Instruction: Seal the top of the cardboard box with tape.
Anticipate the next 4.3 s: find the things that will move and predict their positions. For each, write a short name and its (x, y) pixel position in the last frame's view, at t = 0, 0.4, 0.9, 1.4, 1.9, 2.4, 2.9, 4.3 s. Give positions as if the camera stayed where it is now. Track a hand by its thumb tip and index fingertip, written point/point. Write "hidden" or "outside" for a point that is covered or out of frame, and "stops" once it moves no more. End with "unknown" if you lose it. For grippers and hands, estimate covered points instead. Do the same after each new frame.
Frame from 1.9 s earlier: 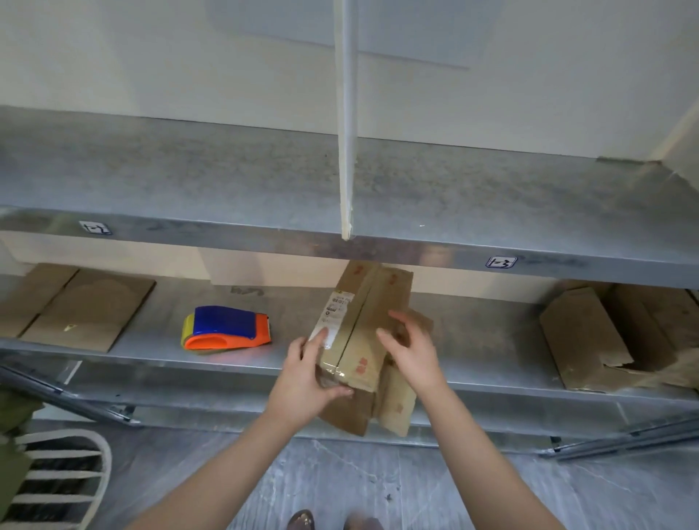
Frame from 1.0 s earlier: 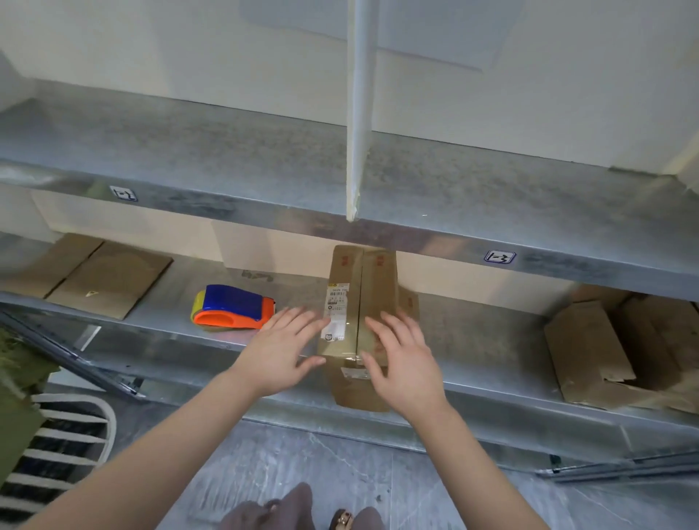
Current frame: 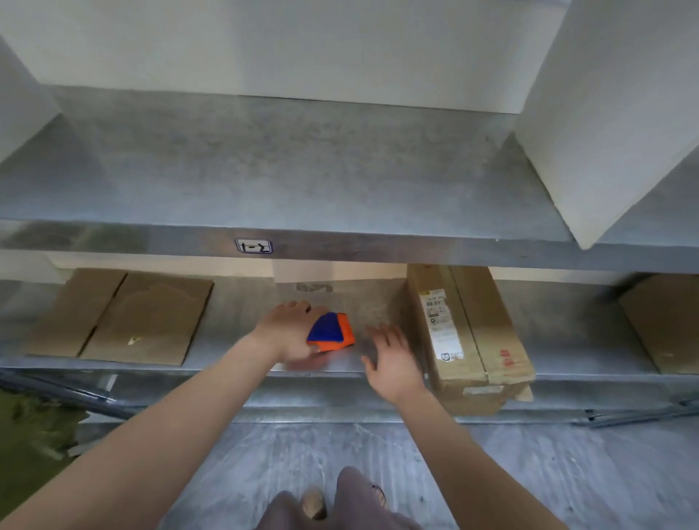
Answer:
blue and orange tape dispenser: (317, 331) (313, 337) (306, 345) (312, 346) (321, 348) (355, 369) (377, 396) (385, 379)
left hand: (324, 344)/(327, 312) (315, 346)/(322, 323) (310, 355)/(318, 326) (303, 359)/(324, 323) (306, 363)/(325, 322) (341, 392)/(357, 341) (364, 423)/(370, 366) (368, 401)/(382, 349)
right hand: (365, 354)/(371, 324) (370, 356)/(375, 329) (368, 355)/(372, 331) (365, 347)/(363, 327) (372, 348)/(367, 350) (493, 360)/(491, 372) (575, 359)/(578, 372) (509, 364)/(511, 334)

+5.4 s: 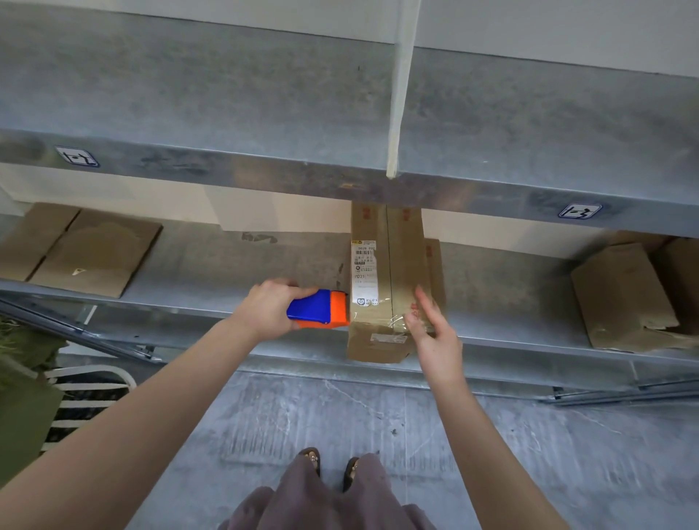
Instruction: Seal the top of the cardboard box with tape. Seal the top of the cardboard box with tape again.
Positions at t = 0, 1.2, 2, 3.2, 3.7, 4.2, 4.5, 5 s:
cardboard box with white label: (389, 276) (391, 275) (398, 276) (404, 274) (425, 285) (438, 296) (439, 315) (417, 300)
blue and orange tape dispenser: (308, 307) (285, 285) stops
left hand: (306, 320)/(317, 283) (369, 347)/(383, 310) (371, 334)/(354, 290) (387, 331)/(380, 286) (399, 300)/(385, 266) (390, 276)/(380, 229) (391, 301)/(379, 256) (369, 328)/(354, 265)
right hand: (404, 310)/(415, 283) (409, 337)/(412, 308) (418, 344)/(441, 297) (418, 322)/(442, 288) (440, 320)/(454, 295) (472, 351)/(490, 306) (496, 332)/(517, 322) (463, 313)/(483, 278)

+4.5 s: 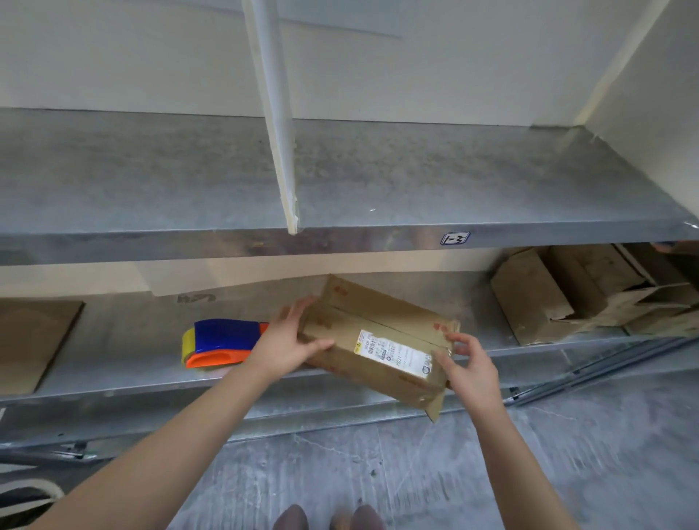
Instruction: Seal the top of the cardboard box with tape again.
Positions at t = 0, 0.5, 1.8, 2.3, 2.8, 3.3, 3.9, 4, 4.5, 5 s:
cardboard box with white label: (379, 343) (356, 332) (369, 339) (351, 314) (359, 343) (369, 350) (374, 333) (377, 334) (373, 303) (381, 314)
left hand: (332, 338)/(315, 297) (314, 369)/(293, 310) (344, 400)/(343, 368) (339, 385)/(333, 338) (350, 413)/(342, 365) (356, 416)/(351, 369) (368, 396)/(360, 345) (367, 401)/(361, 344) (358, 363)/(357, 317) (361, 383)/(354, 326)
right hand: (431, 348)/(447, 335) (400, 337)/(412, 301) (373, 422)/(381, 336) (365, 393)/(374, 328) (396, 413)/(385, 358) (405, 421)/(394, 365) (400, 400)/(403, 346) (400, 404)/(408, 344) (400, 368)/(401, 317) (395, 391)/(412, 330)

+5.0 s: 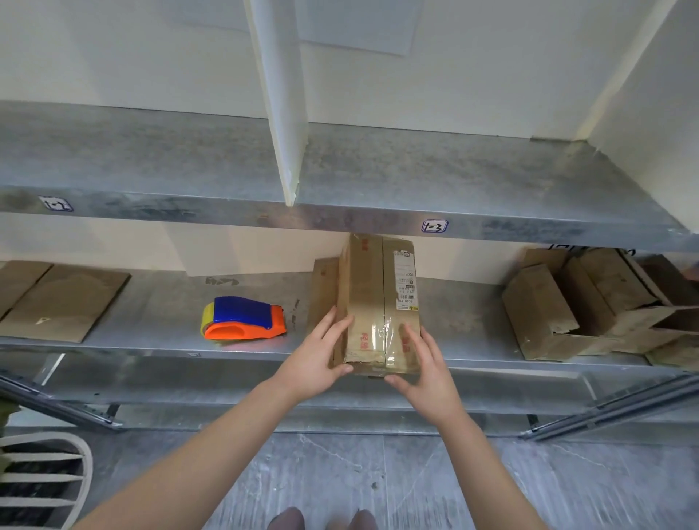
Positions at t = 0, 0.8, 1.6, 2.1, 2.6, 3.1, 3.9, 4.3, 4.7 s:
blue and orange tape dispenser: (242, 319) (242, 319) (246, 316) (245, 318) (249, 324) (218, 316) (226, 327) (273, 413) (334, 431)
left hand: (353, 366)/(352, 312) (266, 355)/(272, 314) (244, 324)/(255, 296) (243, 332)/(252, 304) (238, 338)/(254, 305) (201, 330)/(221, 297) (208, 347)/(221, 301) (252, 440)/(263, 382) (317, 456)/(329, 386)
right hand: (384, 377)/(405, 321) (291, 348)/(292, 315) (280, 336)/(291, 316) (295, 331)/(304, 313) (296, 337)/(302, 320) (290, 335)/(297, 317) (279, 336)/(274, 326) (303, 414)/(297, 404) (357, 425)/(347, 416)

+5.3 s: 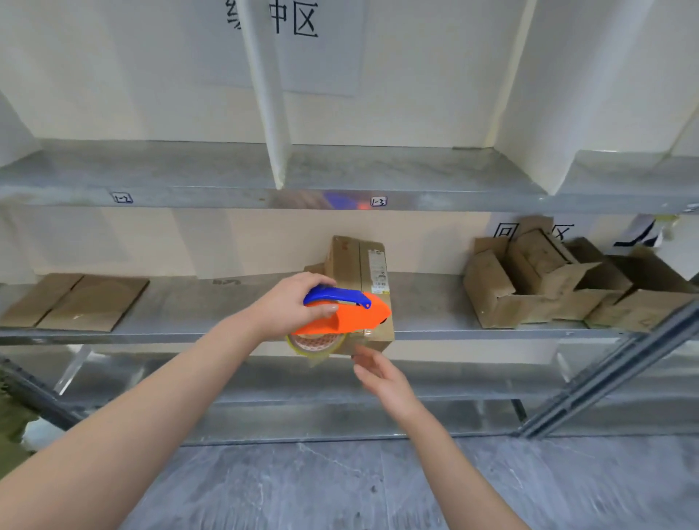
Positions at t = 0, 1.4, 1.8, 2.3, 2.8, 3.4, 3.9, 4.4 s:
blue and orange tape dispenser: (336, 316) (328, 340) (335, 339) (337, 341) (323, 332) (301, 335) stops
left hand: (334, 305)/(335, 283) (325, 351)/(329, 317) (332, 353)/(338, 318) (333, 356)/(345, 318) (315, 349)/(327, 308) (295, 351)/(305, 311) (291, 352)/(298, 310) (293, 352)/(299, 311)
right hand: (354, 369)/(355, 349) (411, 341)/(416, 342) (404, 347)/(398, 341) (399, 352)/(406, 340) (408, 337)/(410, 339) (394, 338)/(395, 338) (387, 333)/(383, 331) (364, 331)/(379, 306)

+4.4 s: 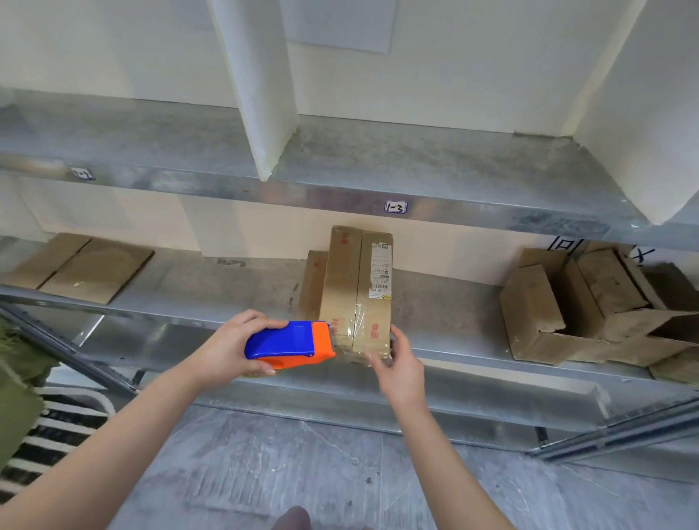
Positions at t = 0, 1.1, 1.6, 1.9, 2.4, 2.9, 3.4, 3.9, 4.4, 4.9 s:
cardboard box with white label: (356, 291) (336, 280) (336, 277) (336, 277) (336, 276) (332, 276) (342, 277) (349, 279) stops
blue and orange tape dispenser: (287, 344) (255, 332) (272, 330) (257, 323) (250, 311) (247, 308) stops
left hand: (275, 373)/(288, 324) (223, 352)/(249, 315) (246, 348)/(269, 313) (241, 344)/(258, 311) (235, 325)/(253, 299) (250, 313)/(263, 295) (324, 352)/(329, 316) (328, 342)/(309, 308) (322, 342)/(327, 304) (324, 333)/(334, 298)
right hand: (365, 353)/(389, 323) (358, 347)/(370, 313) (355, 346)/(367, 310) (354, 344)/(369, 308) (357, 345)/(370, 310) (354, 343)/(367, 307) (365, 345)/(375, 317) (362, 353)/(375, 322) (368, 355)/(377, 318) (377, 344)/(389, 312)

